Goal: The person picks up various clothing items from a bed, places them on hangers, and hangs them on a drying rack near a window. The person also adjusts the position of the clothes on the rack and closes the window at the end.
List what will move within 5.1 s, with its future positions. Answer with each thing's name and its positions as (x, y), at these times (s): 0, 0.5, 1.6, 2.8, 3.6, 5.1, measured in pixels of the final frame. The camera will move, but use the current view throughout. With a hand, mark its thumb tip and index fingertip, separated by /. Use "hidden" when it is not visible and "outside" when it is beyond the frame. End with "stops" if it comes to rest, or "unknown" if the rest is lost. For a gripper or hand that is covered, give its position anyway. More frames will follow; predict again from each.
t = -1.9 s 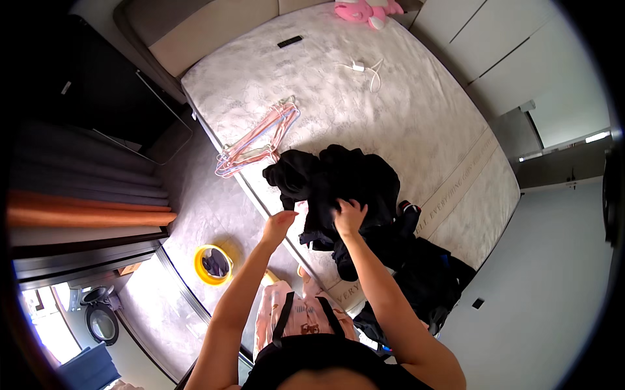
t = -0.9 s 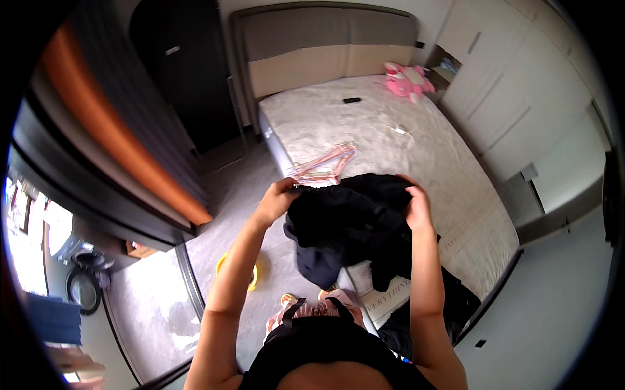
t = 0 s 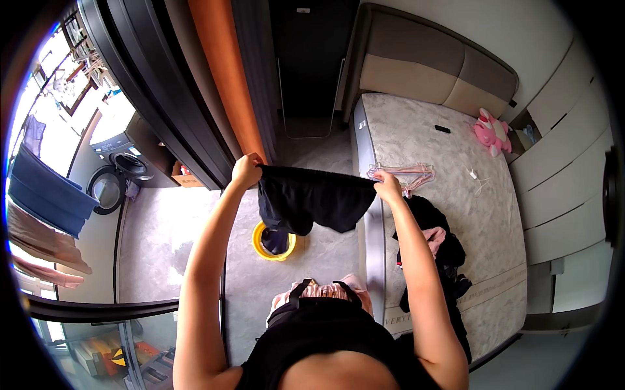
black shorts: (314, 198) (331, 222) (318, 177) (274, 180) (250, 191) (190, 232)
pink hanger: hidden hidden (407, 162) (330, 138) (292, 116) (118, 203)
left hand: (257, 169)/(261, 163) (309, 196)/(308, 194) (320, 157)/(318, 152) (256, 135)/(255, 138) (242, 150)/(232, 148) (117, 245)/(113, 244)
right hand: (377, 183)/(375, 174) (375, 217)/(372, 213) (404, 200)/(402, 199) (363, 189)/(363, 181) (312, 124)/(316, 114) (185, 183)/(183, 183)

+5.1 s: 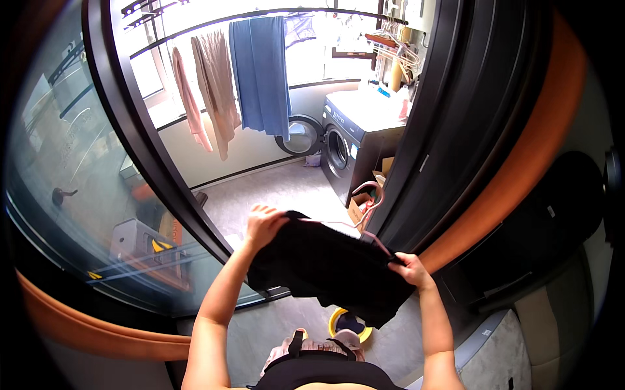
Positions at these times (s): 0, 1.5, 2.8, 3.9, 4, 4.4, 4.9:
black shorts: (330, 271) (320, 103) stops
pink hanger: (350, 232) (321, 32) hidden hidden hidden hidden hidden
left hand: (286, 220)/(283, 214) (291, 157)/(292, 153) outside outside outside outside outside
right hand: (388, 266)/(387, 264) (335, 78)/(339, 65) outside outside unknown

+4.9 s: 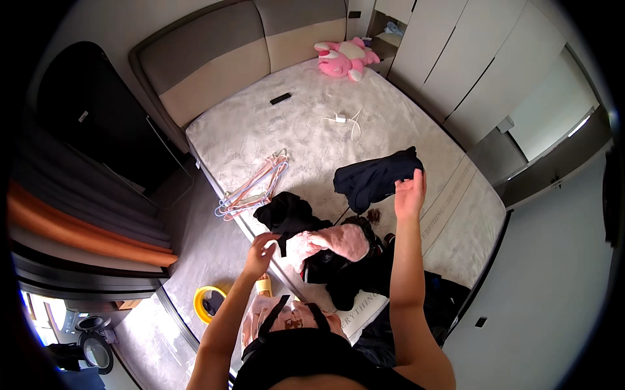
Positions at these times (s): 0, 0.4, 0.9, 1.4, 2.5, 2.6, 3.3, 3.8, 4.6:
dark navy drawstring shorts: (374, 177) (322, 241) (216, 216) (172, 268) (222, 272) (224, 267) (175, 244) (179, 249) (155, 272)
light blue hanger: (260, 187) (260, 187) (260, 187) (260, 187) (260, 187) (260, 187) (260, 187) (262, 189) (177, 272)
left hand: (275, 245)/(278, 236) (311, 218)/(324, 214) (225, 257)/(221, 239) (133, 271)/(134, 262) (196, 271)/(196, 262) (195, 274)/(195, 266) (160, 248)/(159, 247) (154, 246)/(153, 246) (144, 264)/(133, 260)
right hand: (414, 172)/(409, 162) (354, 289)/(341, 280) (237, 222)/(231, 212) (194, 257)/(187, 250) (220, 236)/(217, 245) (226, 230)/(223, 238) (266, 215)/(268, 215) (266, 195)/(263, 197) (187, 268)/(187, 266)

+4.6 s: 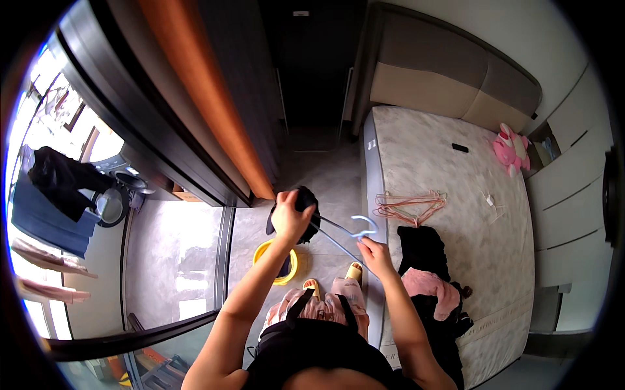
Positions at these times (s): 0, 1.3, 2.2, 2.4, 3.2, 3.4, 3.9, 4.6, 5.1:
dark navy drawstring shorts: (301, 216) (227, 263) (149, 260) (116, 240) (60, 197) (63, 208) stops
light blue hanger: (348, 242) (194, 260) (92, 259) (59, 231) (19, 193) (20, 196) hidden hidden hidden
left hand: (311, 206)/(299, 192) (174, 299)/(165, 299) (100, 274)/(89, 277) (90, 271)/(82, 274) (90, 263)/(86, 263) (97, 264)/(94, 261) (167, 273)/(166, 265) (343, 299)/(349, 293) (349, 290)/(353, 283)
right hand: (360, 245)/(360, 242) (277, 235)/(272, 228) (130, 245)/(128, 242) (91, 225)/(91, 222) (35, 189)/(35, 179) (61, 208)/(57, 197) (209, 248)/(215, 241) (393, 303)/(393, 302) (421, 260)/(439, 254)

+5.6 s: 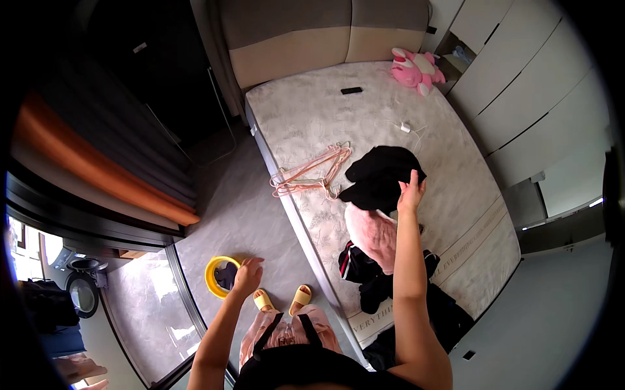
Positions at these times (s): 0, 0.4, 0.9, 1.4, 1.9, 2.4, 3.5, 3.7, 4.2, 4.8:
black garment: (383, 177) (381, 180) (382, 205) (291, 255) (244, 236) (223, 251) (173, 265) (167, 268) (179, 276) (228, 228)
left hand: (260, 270)/(262, 262) (267, 243)/(268, 230) (281, 251)/(278, 228) (289, 260)/(294, 235) (191, 229)/(215, 218) (193, 246)/(177, 230) (132, 243)/(143, 237) (133, 245)/(151, 240) (167, 257)/(153, 236) (197, 223)/(195, 217)
right hand: (413, 170)/(415, 168) (429, 170)/(432, 162) (461, 191)/(465, 175) (289, 297)/(310, 266) (328, 226)/(326, 226) (270, 224)/(262, 210) (198, 246)/(197, 243) (193, 249)/(194, 245) (183, 233)/(184, 220) (236, 190)/(242, 178)

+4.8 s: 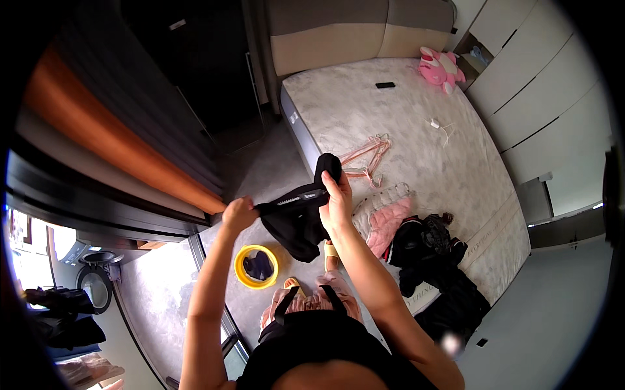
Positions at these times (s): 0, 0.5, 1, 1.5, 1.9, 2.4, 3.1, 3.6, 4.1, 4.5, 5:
black garment: (301, 214) (286, 181) (262, 194) (273, 211) (243, 225) (180, 280) (180, 317) (180, 338) (161, 348) (145, 352) (136, 362)
pink hanger: (363, 161) (363, 161) (355, 169) (334, 157) (265, 236) (207, 263) (146, 270) (119, 328) (133, 349) (119, 353) (105, 367)
left hand: (255, 211)/(252, 205) (254, 202)/(249, 191) (222, 203)/(220, 198) (236, 211)/(226, 210) (198, 211)/(196, 208) (210, 259)/(200, 252) (139, 299)/(135, 311) (141, 353)/(144, 360) (152, 368)/(149, 373) (137, 361)/(138, 367) (114, 373)/(110, 376)
right hand: (323, 175)/(327, 163) (345, 178)/(343, 180) (353, 182)/(351, 188) (347, 192)/(349, 186) (295, 239)/(292, 233) (216, 259)/(214, 257) (189, 271)/(184, 261) (204, 305)/(194, 290) (150, 269)/(146, 270) (133, 334)/(123, 331) (113, 343)/(115, 344)

